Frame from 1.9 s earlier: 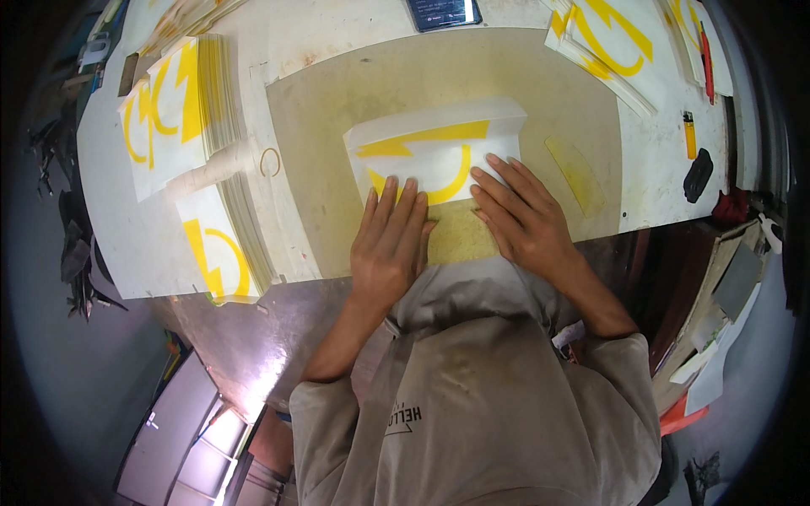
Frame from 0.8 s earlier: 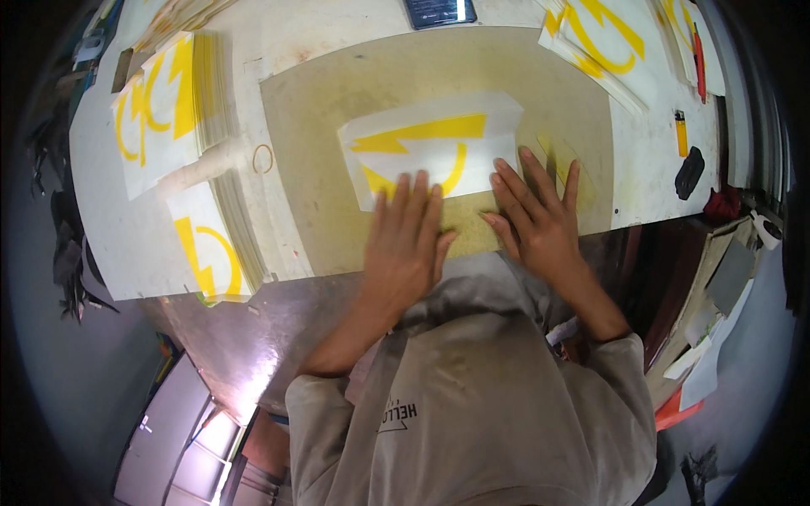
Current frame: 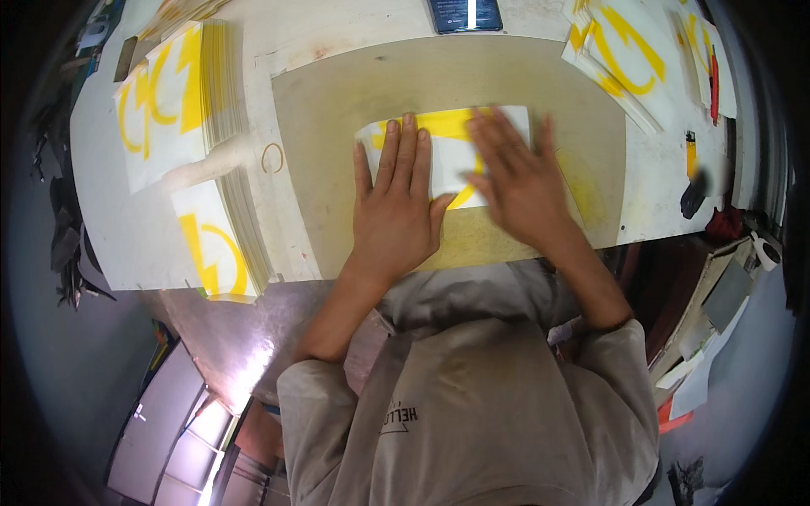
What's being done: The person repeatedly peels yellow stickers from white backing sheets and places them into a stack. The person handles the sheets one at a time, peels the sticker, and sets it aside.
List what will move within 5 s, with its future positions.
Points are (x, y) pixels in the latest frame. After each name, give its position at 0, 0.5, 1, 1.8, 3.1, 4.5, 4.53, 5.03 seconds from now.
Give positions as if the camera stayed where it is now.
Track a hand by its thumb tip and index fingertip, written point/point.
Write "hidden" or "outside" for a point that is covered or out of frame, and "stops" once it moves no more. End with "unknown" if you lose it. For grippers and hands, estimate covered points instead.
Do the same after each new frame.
white sheet with yellow lightning sticker: (443, 158) (453, 158) (456, 160) (468, 177) (461, 184) (443, 152) stops
translucent yellow plastic scraper: (576, 181) (537, 171) (504, 188) (467, 190) (532, 215) (494, 254) (497, 254) (498, 245)
left hand: (449, 193)/(421, 132) (454, 201)/(412, 144) (455, 201)/(413, 143) (448, 148)/(471, 121) (456, 244)/(457, 167) (450, 207)/(441, 143) stops
right hand: (475, 170)/(478, 127) (538, 191)/(557, 176) (522, 200)/(525, 184) (475, 211)/(469, 188) (542, 230)/(544, 212) (506, 275)/(515, 269) (506, 277)/(516, 271) (503, 254)/(509, 246)

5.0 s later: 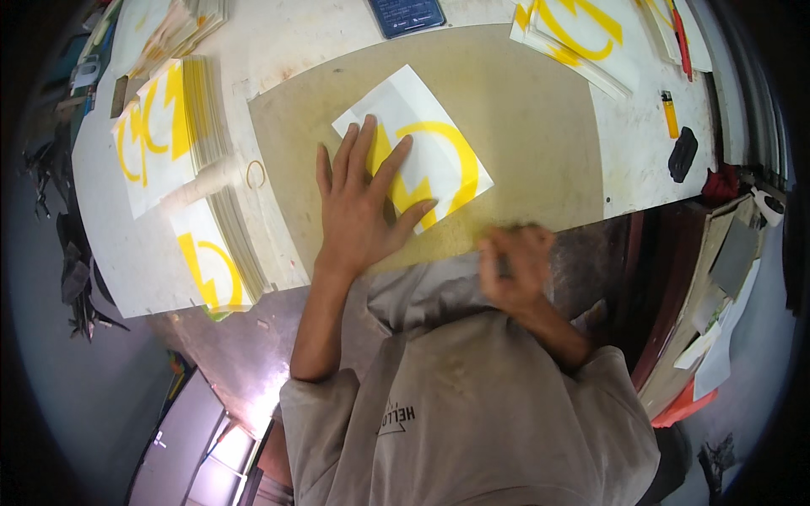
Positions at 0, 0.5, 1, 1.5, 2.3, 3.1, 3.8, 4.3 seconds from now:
white sheet with yellow lightning sticker: (413, 151) (418, 155) (199, 228) (204, 262) stops
white sheet with yellow lightning sticker: (581, 27) (581, 27) (581, 27) (581, 27) (447, 141) (463, 161) (433, 174) (421, 122)
translucent yellow plastic scraper: (476, 233) (550, 147) (546, 148) (556, 153) stops
left hand: (428, 202)/(409, 141) (454, 224)/(452, 200) (211, 309)/(212, 297) (225, 314)/(220, 295) (390, 127)/(403, 122) (383, 171)/(397, 166) (381, 163)/(399, 165) (399, 172)/(352, 129)
right hand: (487, 243)/(490, 234) (570, 167)/(581, 156) (573, 169)/(581, 155) (587, 135)/(598, 112) (478, 211)/(469, 182) (547, 160)/(536, 141) (492, 135)/(463, 136) (478, 141)/(482, 107)

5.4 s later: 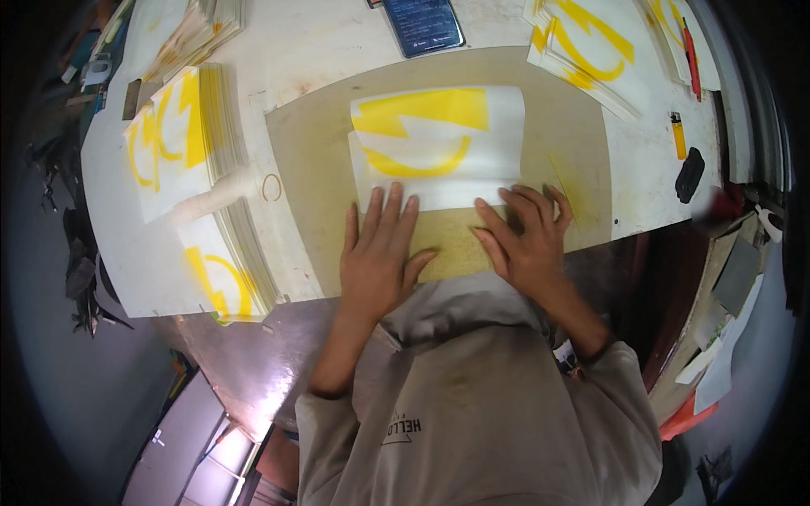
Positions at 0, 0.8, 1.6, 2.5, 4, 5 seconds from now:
white sheet with yellow lightning sticker: (437, 149) (446, 152) (469, 152) (455, 146) (454, 171) (454, 171)
left hand: (429, 251)/(411, 198) (474, 249)/(456, 200) (465, 208)/(446, 160) (448, 225)/(408, 97) (430, 237)/(432, 212) (411, 243)/(408, 215)
right hand: (479, 232)/(477, 204) (528, 221)/(538, 185) (514, 194)/(525, 169) (426, 155)/(421, 103) (496, 237)/(496, 209) (508, 236)/(507, 210)

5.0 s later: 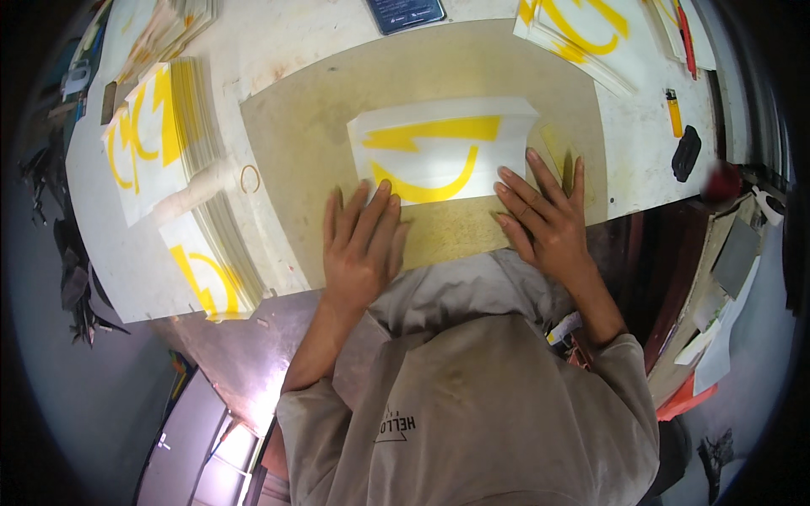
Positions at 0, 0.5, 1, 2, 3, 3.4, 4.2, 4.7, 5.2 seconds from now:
white sheet with yellow lightning sticker: (440, 151) (433, 150) (440, 150) (443, 151) (453, 162) (441, 181) (418, 150) (419, 141) (163, 232)
translucent yellow plastic scraper: (556, 149) (556, 149) (556, 149) (542, 83) (460, 183) (460, 276) (525, 221) (559, 154) (574, 161)
left hand: (398, 228)/(393, 199) (474, 236)/(461, 190) (452, 189)/(419, 121) (460, 194)/(404, 135) (433, 135)/(447, 102) (438, 221)/(427, 158) (429, 215)/(404, 136) (462, 231)/(466, 188) (193, 307)/(193, 288)
right hand: (501, 217)/(498, 190) (467, 152)/(467, 126) (446, 132)/(449, 106) (536, 117)/(545, 100) (477, 209)/(468, 193) (496, 285)/(487, 276) (535, 227)/(540, 207) (576, 168)/(590, 138) (592, 65)/(593, 34)

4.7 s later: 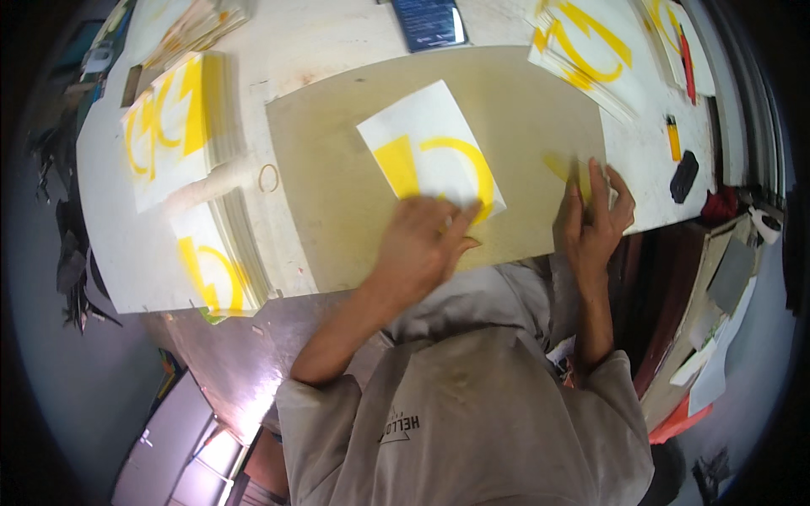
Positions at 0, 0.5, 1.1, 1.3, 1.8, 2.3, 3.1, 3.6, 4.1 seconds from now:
white sheet with yellow lightning sticker: (433, 158) (174, 222) (205, 261) stops
white sheet with yellow lightning sticker: (591, 47) (591, 47) (560, 72) (455, 163) (465, 189) (462, 187) (444, 135) (441, 129) (441, 151)
left hand: (469, 245)/(476, 204) (196, 299)/(199, 280) (322, 234)/(324, 185) (411, 153)/(425, 147) (377, 189)/(398, 176) (384, 202)/(352, 185) (413, 193)/(379, 146) (432, 210)/(446, 182) (441, 249)/(434, 204)
right hand: (578, 190)/(592, 162) (596, 94)/(599, 64) (582, 144)/(576, 134) (497, 229)/(496, 219) (560, 164)/(555, 164) (529, 169)/(502, 164) (502, 170)/(507, 139) (517, 189)/(523, 163) (473, 236)/(473, 204)

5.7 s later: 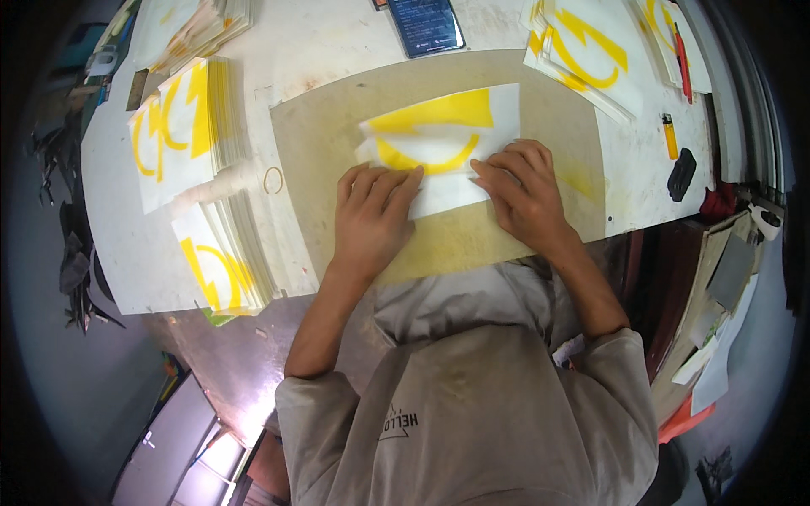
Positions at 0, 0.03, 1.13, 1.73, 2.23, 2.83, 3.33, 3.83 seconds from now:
translucent yellow plastic scraper: (577, 181) (577, 181) (577, 181) (577, 181) (577, 181) (577, 181) (567, 168) (454, 145)
left hand: (412, 199)/(419, 170) (410, 199)/(415, 170) (431, 223)/(430, 193) (410, 227)/(412, 195) (470, 232)/(452, 190) (445, 186)/(419, 124) (457, 190)/(403, 136) (457, 190)/(404, 136)
right hand: (491, 188)/(478, 166) (494, 189)/(480, 168) (491, 210)/(489, 195) (457, 222)/(451, 198) (490, 188)/(488, 163) (437, 150)/(437, 112) (580, 186)/(598, 177) (480, 169)/(477, 150)

